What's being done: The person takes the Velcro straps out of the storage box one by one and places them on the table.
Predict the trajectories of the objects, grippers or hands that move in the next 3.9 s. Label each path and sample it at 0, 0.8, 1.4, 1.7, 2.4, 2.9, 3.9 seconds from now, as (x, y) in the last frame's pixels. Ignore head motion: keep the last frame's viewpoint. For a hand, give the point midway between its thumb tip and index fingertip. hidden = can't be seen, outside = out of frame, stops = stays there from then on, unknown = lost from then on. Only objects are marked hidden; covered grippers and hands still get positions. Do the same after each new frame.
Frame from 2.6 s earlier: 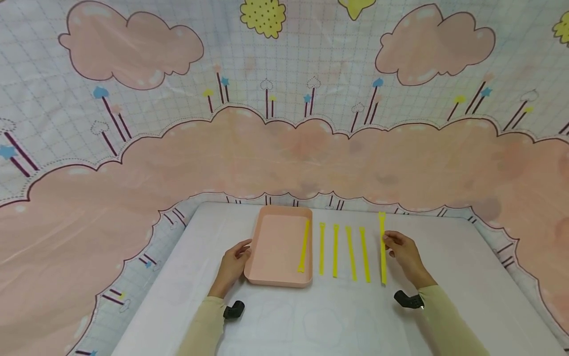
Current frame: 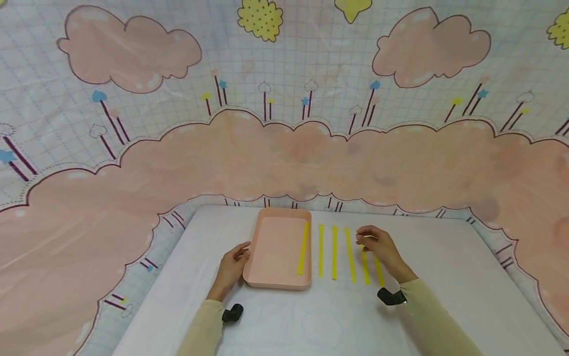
right hand: (351, 233) (331, 239) (318, 239) (310, 238) (291, 244) (288, 254) (287, 258)

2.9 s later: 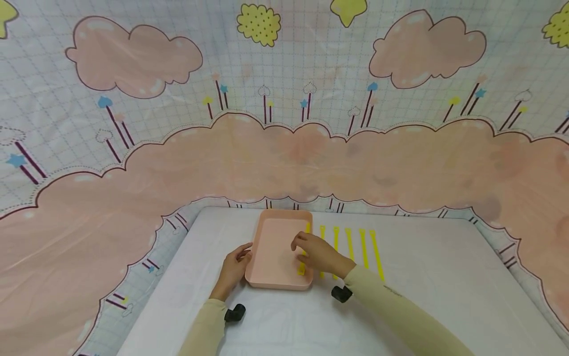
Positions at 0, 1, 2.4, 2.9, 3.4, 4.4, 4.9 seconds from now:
yellow Velcro strap: (305, 251) (305, 251) (297, 255) (296, 258) (297, 256) (291, 253) (296, 242)
right hand: (289, 254) (289, 259) (289, 260) (286, 263) (287, 262) (283, 255) (286, 237)

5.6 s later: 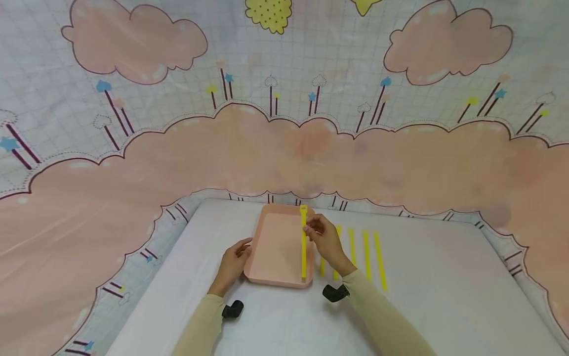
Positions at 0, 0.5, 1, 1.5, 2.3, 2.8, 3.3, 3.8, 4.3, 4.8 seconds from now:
yellow Velcro strap: (304, 242) (312, 241) (327, 240) (343, 244) (376, 255) (393, 256) (396, 257) (395, 258) stops
right hand: (299, 225) (308, 223) (323, 222) (339, 226) (370, 235) (387, 237) stops

